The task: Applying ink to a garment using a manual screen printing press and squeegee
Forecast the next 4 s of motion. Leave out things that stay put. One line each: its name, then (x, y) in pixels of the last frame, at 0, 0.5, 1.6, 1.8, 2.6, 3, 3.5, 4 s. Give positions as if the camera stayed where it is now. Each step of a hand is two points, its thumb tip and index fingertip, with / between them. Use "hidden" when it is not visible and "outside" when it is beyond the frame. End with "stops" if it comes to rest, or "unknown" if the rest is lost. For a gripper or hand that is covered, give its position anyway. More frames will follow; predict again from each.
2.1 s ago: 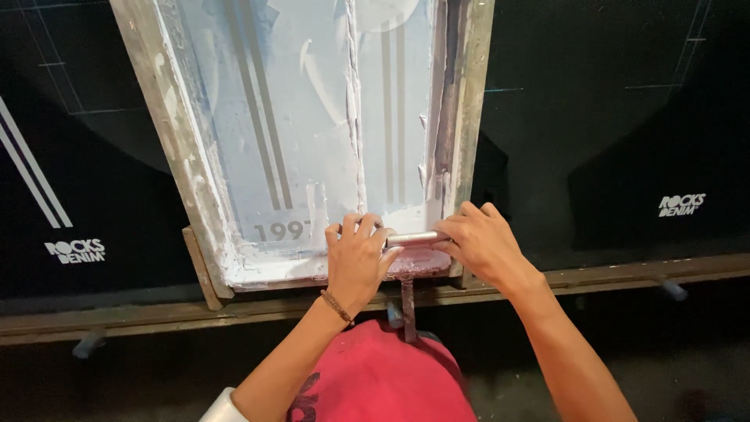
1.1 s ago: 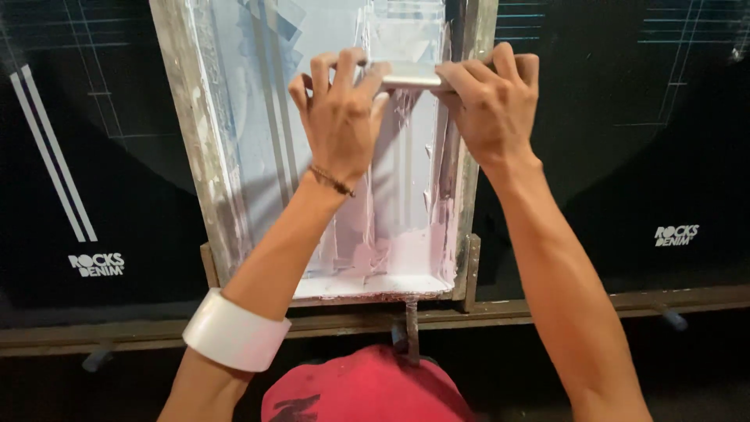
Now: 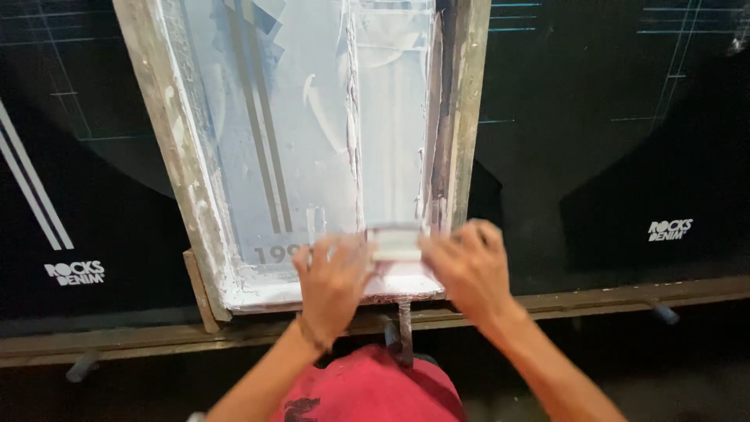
metal squeegee with red blade: (395, 244) (397, 89) (400, 110) (397, 52) (396, 275) (399, 304) (396, 296) (398, 298)
left hand: (385, 263)/(368, 245) (374, 114)/(368, 77) (375, 129)/(367, 111) (373, 67)/(367, 50) (379, 300)/(378, 285) (383, 327)/(380, 315) (385, 317)/(378, 302) (386, 317)/(380, 301)
right hand: (423, 247)/(427, 245) (418, 108)/(431, 92) (429, 115)/(437, 116) (415, 65)/(431, 56) (423, 288)/(418, 279) (429, 316)/(420, 308) (426, 301)/(420, 296) (425, 304)/(421, 296)

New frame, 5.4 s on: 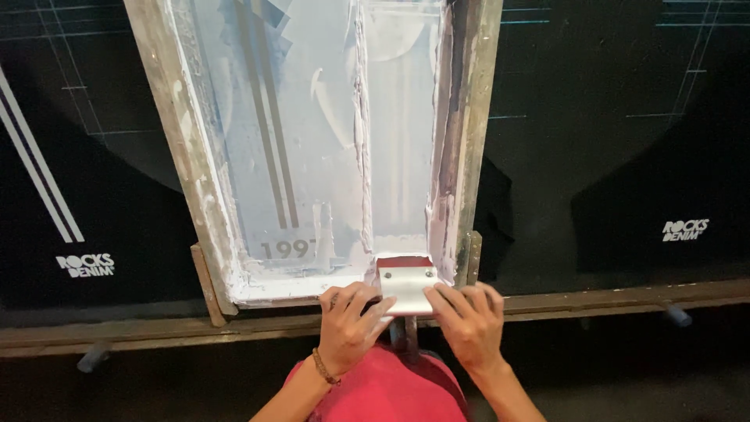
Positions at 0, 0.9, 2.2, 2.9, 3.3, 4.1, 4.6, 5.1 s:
wooden-framed printing screen: (327, 120) (327, 109) (318, 100) (320, 84) (316, 93) (326, 89) stops
left hand: (392, 307)/(391, 302) (205, 251)/(194, 243) (167, 242)/(193, 232) (173, 234)/(194, 226) (171, 240)/(194, 232) (176, 229)/(194, 223) stops
right hand: (434, 299)/(428, 290) (477, 241)/(482, 225) (510, 230)/(484, 215) (515, 223)/(489, 210) (508, 219)/(482, 211) (505, 233)/(496, 218) (511, 238)/(496, 218) (528, 227)/(499, 221)

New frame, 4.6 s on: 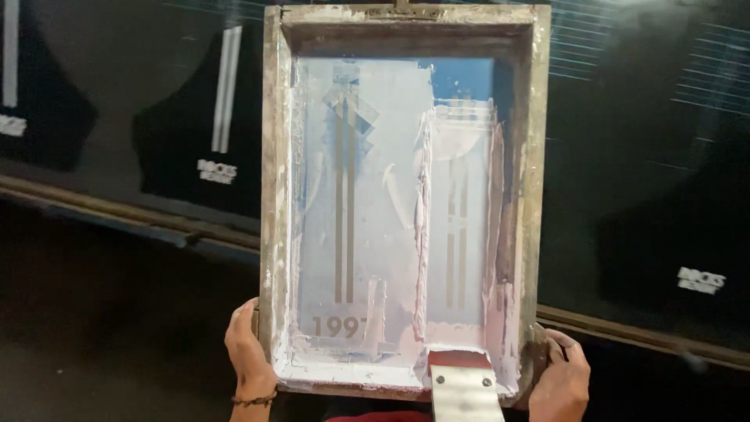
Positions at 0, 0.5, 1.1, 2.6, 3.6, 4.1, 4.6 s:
metal squeegee with red blade: (464, 388) (468, 395) (462, 402) (457, 411) (456, 392) (462, 397) (461, 402)
wooden-framed printing screen: (401, 202) (401, 199) (402, 201) (391, 216) (389, 217) (394, 210) (393, 211)
left hand: (247, 306)/(261, 299) (245, 305)/(258, 299) (243, 301)/(260, 294) (255, 305)/(257, 331) (400, 413)/outside (400, 409)/outside (398, 411)/outside
right hand: (570, 360)/(549, 332) (587, 349)/(553, 336) (587, 365)/(553, 350) (532, 385)/(524, 369) (537, 369)/(530, 357) (559, 346)/(522, 323) (558, 343)/(523, 319)

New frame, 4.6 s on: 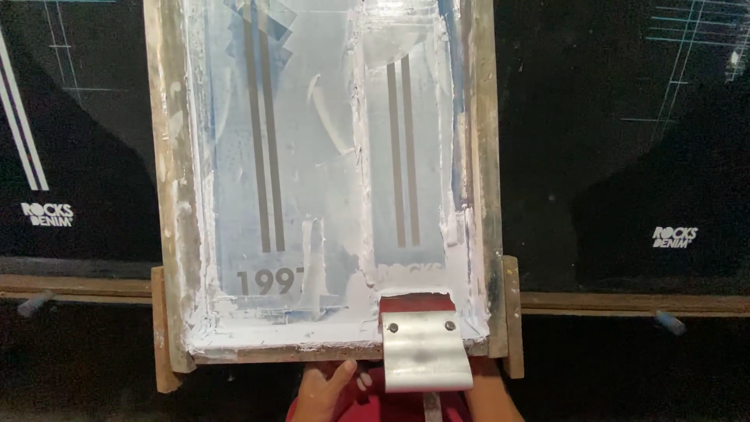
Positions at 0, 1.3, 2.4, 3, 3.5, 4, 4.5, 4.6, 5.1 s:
metal squeegee with red blade: (424, 341) (421, 336) (420, 343) (415, 332) (412, 335) (410, 336) (412, 337) (411, 335) (407, 330)
left hand: (354, 359)/(363, 379) (356, 357)/(366, 386) (145, 294)/(177, 281) (147, 280)/(178, 274) (144, 283)/(178, 274) (148, 296)/(172, 277) (138, 231)/(155, 201) (140, 223)/(158, 197) (138, 223)/(162, 198)
right hand: (520, 266)/(484, 247) (539, 270)/(498, 241) (499, 289)/(498, 279) (491, 269)/(495, 264) (490, 280)/(493, 272) (485, 285)/(491, 278) (508, 211)/(502, 189) (497, 202)/(489, 179) (491, 205)/(496, 178)

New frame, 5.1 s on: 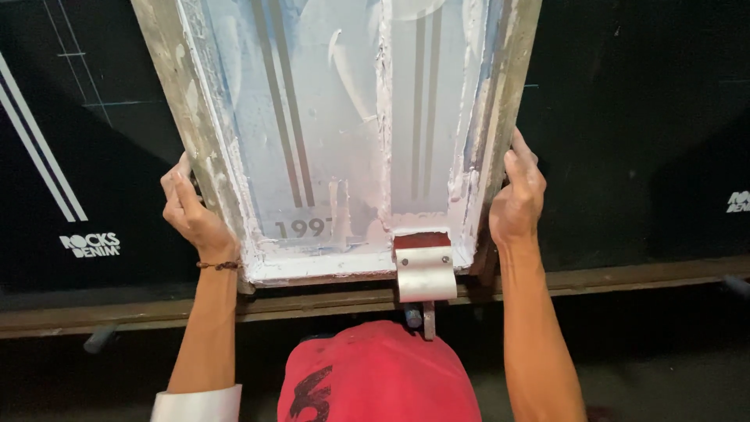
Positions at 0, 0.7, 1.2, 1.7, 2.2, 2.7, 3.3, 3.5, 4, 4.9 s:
metal squeegee with red blade: (424, 267) (427, 267) (427, 270) (424, 271) (421, 252) (414, 240) (417, 247) (423, 195) (450, 15) (421, 254)
left hand: (174, 176)/(190, 151) (170, 175)/(181, 148) (167, 178)/(182, 153) (303, 249)/(284, 235) (414, 278)/(402, 262) (395, 246)/(388, 236) (394, 244)/(388, 231) (399, 199)/(394, 180) (414, 36)/(423, 10) (393, 270)/(403, 260)
right hand: (509, 150)/(515, 122) (505, 151)/(515, 124) (505, 158)/(515, 129) (439, 318)/(447, 266) (448, 262)/(446, 248) (440, 245)/(439, 233) (440, 244)/(447, 237) (451, 200)/(464, 195) (472, 28)/(488, 2) (457, 265)/(448, 257)

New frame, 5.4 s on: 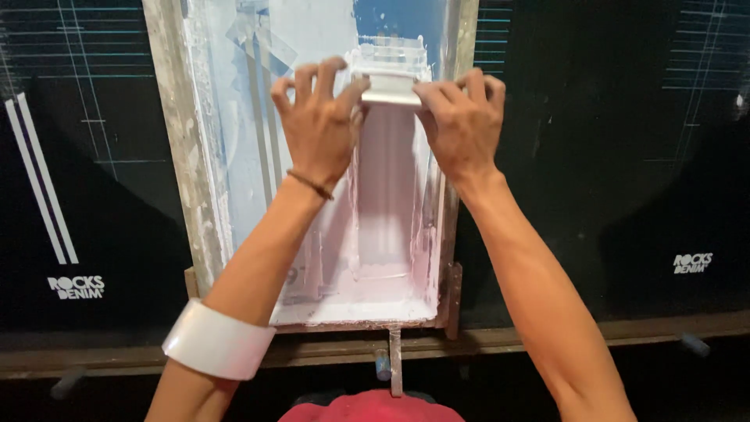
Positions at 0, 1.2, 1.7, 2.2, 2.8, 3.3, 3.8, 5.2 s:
metal squeegee with red blade: (390, 90) (389, 206) (392, 107) (386, 245) (385, 315) (381, 344) (431, 275) (440, 253)
wooden-framed printing screen: (318, 148) (318, 148) (318, 148) (318, 148) (318, 148) (318, 148) (318, 148) (305, 162)
left hand: (363, 97)/(365, 82) (366, 218)/(367, 209) (367, 127)/(372, 110) (363, 271)/(368, 252) (361, 330)/(368, 321) (359, 366)/(364, 350) (235, 297)/(209, 273) (157, 290)/(183, 286)
right hand: (404, 99)/(419, 89) (421, 212)/(423, 204) (412, 118)/(424, 108) (412, 260)/(410, 250) (411, 329)/(406, 316) (406, 359)/(402, 347) (451, 294)/(451, 276) (470, 263)/(461, 247)

